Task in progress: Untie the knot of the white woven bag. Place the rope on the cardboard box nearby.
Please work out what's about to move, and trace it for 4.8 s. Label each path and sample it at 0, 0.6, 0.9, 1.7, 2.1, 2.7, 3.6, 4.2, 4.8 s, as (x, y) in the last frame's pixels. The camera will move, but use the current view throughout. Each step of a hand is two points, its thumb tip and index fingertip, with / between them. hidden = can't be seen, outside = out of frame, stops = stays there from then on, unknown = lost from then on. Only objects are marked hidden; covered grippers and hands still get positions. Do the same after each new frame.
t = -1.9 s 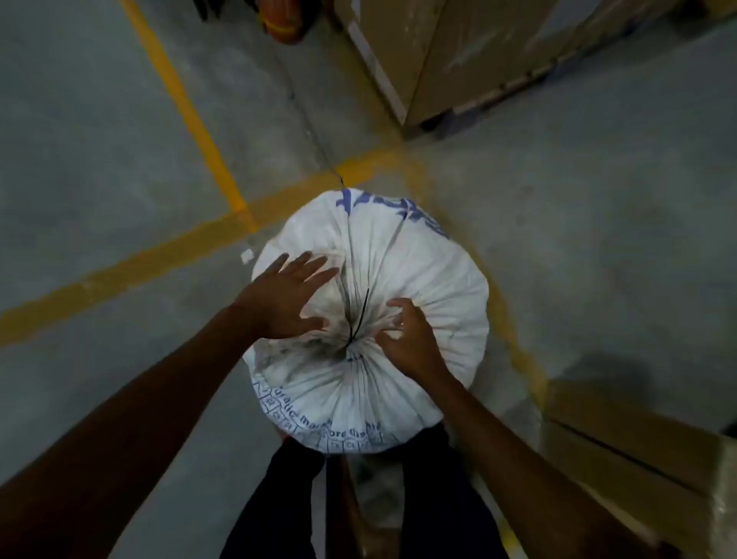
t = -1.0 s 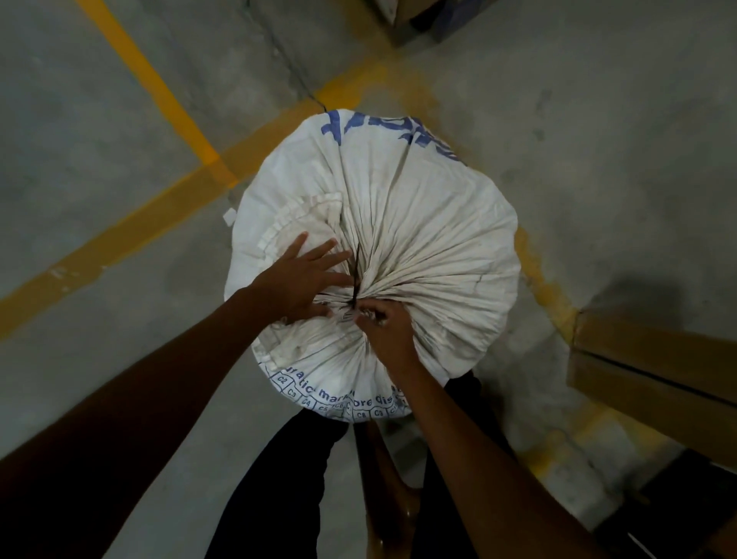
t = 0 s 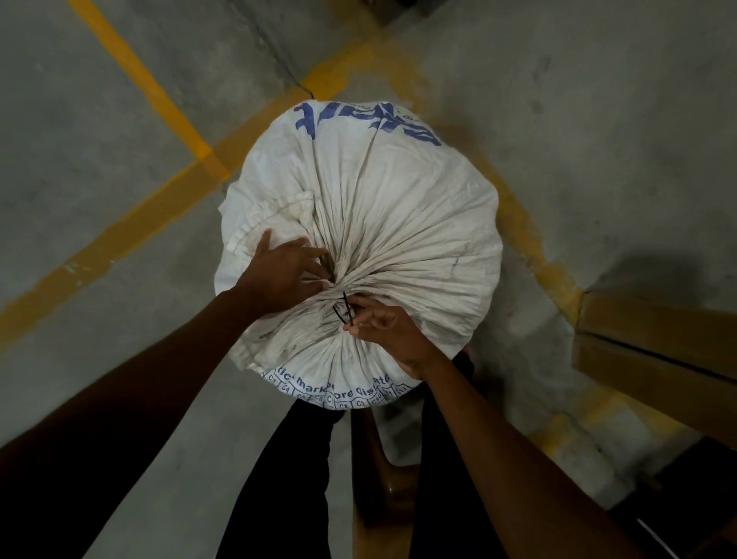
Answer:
thin black tie cord: (346, 310) (331, 311) (329, 314) (345, 269) (398, 246) (590, 207) outside outside outside
left hand: (332, 285)/(328, 280) (332, 278)/(324, 277) (327, 282)/(320, 275) (335, 273)/(332, 273) (350, 266)/(340, 265) (546, 239)/(546, 236) outside outside (712, 209)/outside
right hand: (350, 333)/(348, 326) (351, 289)/(345, 276) (333, 280)/(330, 274) (362, 257)/(363, 258) (445, 232)/(445, 233) (594, 252)/(590, 250) outside outside outside

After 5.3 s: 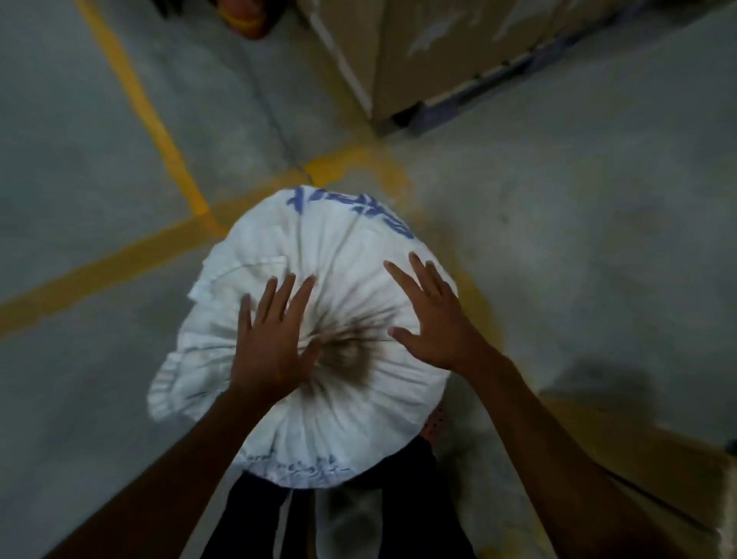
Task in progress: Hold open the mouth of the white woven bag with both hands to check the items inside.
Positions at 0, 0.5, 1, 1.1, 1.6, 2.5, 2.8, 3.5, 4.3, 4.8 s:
left hand: (323, 334)/(307, 278) (157, 373)/(108, 325) (156, 377)/(110, 329) (158, 372)/(112, 324) (145, 372)/(113, 327) (172, 329)/(187, 300) (201, 327)/(233, 334) (258, 360)/(274, 369) (293, 381)/(274, 378) (289, 419)/(273, 415)
right hand: (389, 327)/(390, 261) (206, 336)/(192, 269) (188, 326)/(215, 309) (202, 330)/(223, 312) (191, 323)/(209, 300) (242, 301)/(287, 342) (271, 315)/(320, 334) (345, 386)/(318, 340) (332, 373)/(309, 343) (317, 401)/(327, 371)

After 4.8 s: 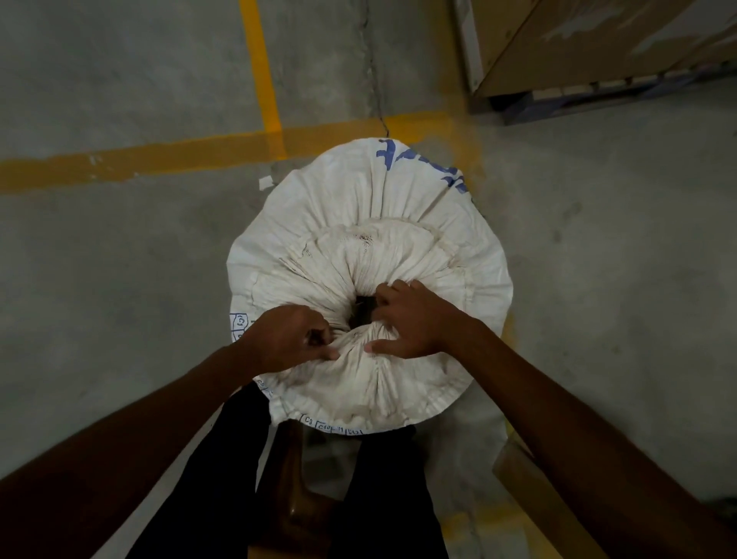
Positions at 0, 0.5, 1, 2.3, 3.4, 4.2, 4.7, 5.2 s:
white woven bag with blue print: (370, 287) (378, 299) (382, 291) (379, 288) (381, 280) (377, 266) (375, 271) (376, 277)
left hand: (342, 354)/(322, 345) (375, 352)/(371, 326) (386, 359)/(365, 337) (358, 345)/(354, 289) (370, 264)/(360, 220) (357, 222)/(348, 186) (339, 323)/(335, 311) (318, 347)/(321, 336)
right hand: (368, 347)/(377, 323) (403, 364)/(413, 352) (410, 355)/(409, 329) (397, 345)/(399, 308) (431, 278)/(437, 254) (410, 227)/(418, 194) (396, 314)/(388, 294) (415, 353)/(428, 351)

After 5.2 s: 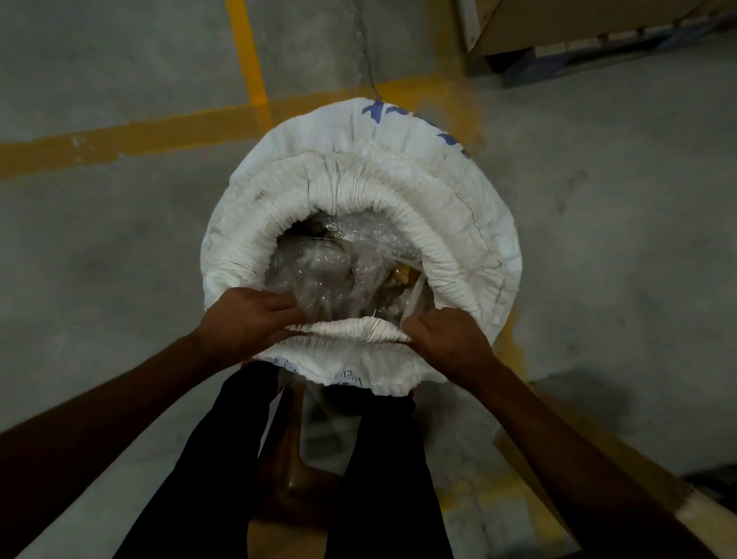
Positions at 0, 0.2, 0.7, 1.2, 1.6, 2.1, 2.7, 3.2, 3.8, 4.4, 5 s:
left hand: (300, 323)/(303, 311) (304, 347)/(298, 331) (313, 353)/(287, 350) (303, 356)/(275, 354) (310, 250)/(274, 211) (332, 200)/(313, 204) (316, 130)/(301, 162) (312, 219)/(270, 227) (270, 203)/(275, 225) (302, 257)/(220, 282) (291, 310)/(232, 279)
right hand: (404, 327)/(416, 325) (377, 356)/(400, 342) (385, 343)/(404, 361) (394, 344)/(402, 355) (393, 264)/(431, 230) (370, 207)/(387, 214) (399, 105)/(386, 114) (390, 215)/(424, 217) (423, 207)/(437, 243) (395, 255)/(450, 266) (394, 312)/(428, 289)

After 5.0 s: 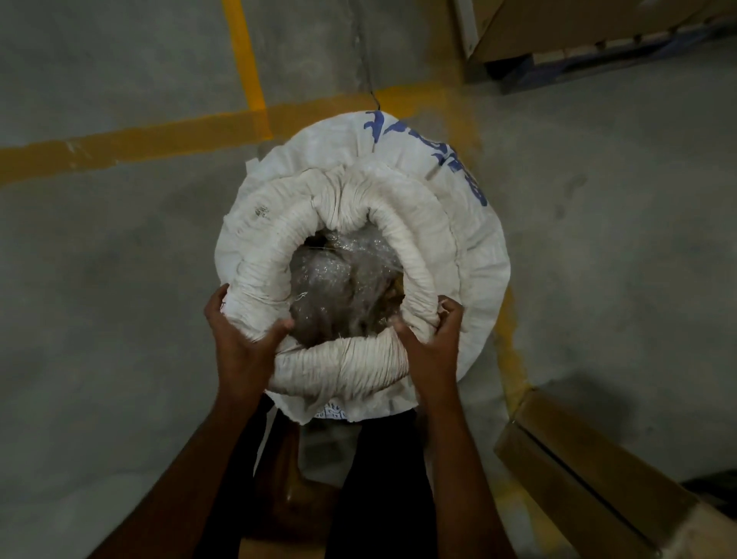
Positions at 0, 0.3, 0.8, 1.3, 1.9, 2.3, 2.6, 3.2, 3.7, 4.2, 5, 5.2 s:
white woven bag with blue print: (360, 267) (361, 271) (358, 268) (357, 270) (358, 274) (359, 273) (360, 272) (352, 271) (355, 268) (354, 249) (352, 229) (353, 228)
left hand: (289, 322)/(229, 290) (290, 339)/(226, 305) (273, 306)/(220, 332) (273, 285)/(248, 309) (273, 344)/(239, 331) (291, 340)/(248, 329) (275, 333)/(244, 331) (310, 302)/(276, 282) (339, 258)/(337, 248) (315, 156)/(304, 130) (326, 129)/(307, 74) (322, 119)/(303, 61)
right hand: (395, 323)/(430, 300) (393, 340)/(421, 320) (414, 281)/(443, 300) (407, 269)/(406, 285) (498, 347)/(456, 334) (480, 330)/(456, 325) (475, 330)/(456, 328) (463, 279)/(444, 271) (401, 232)/(362, 246) (414, 135)/(410, 103) (409, 100)/(413, 66) (406, 105)/(412, 64)

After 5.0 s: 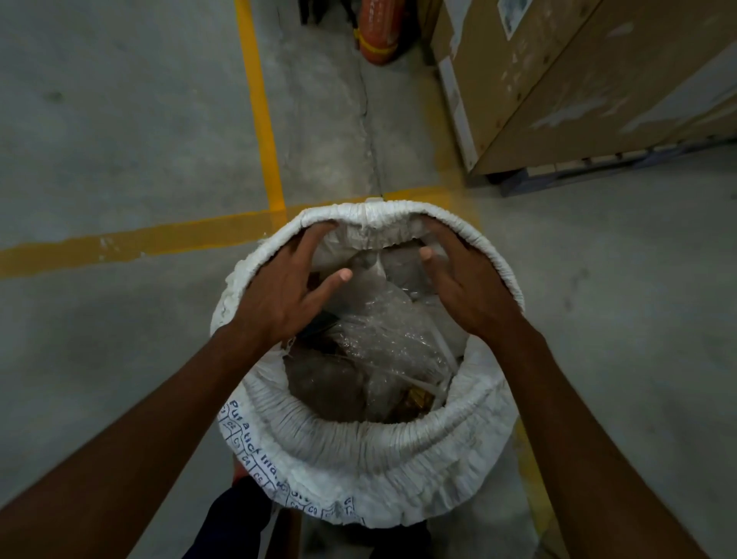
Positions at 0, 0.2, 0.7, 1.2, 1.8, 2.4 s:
white woven bag with blue print: (367, 361) (369, 360) (371, 374) (369, 390) (369, 411) (371, 430)
left hand: (346, 267)/(330, 218) (343, 260)/(327, 209) (325, 392)/(334, 362) (335, 478)/(300, 496) outside outside
right hand: (424, 245)/(426, 212) (422, 250)/(426, 212) (411, 345)/(428, 301) (399, 466)/(430, 495) outside outside

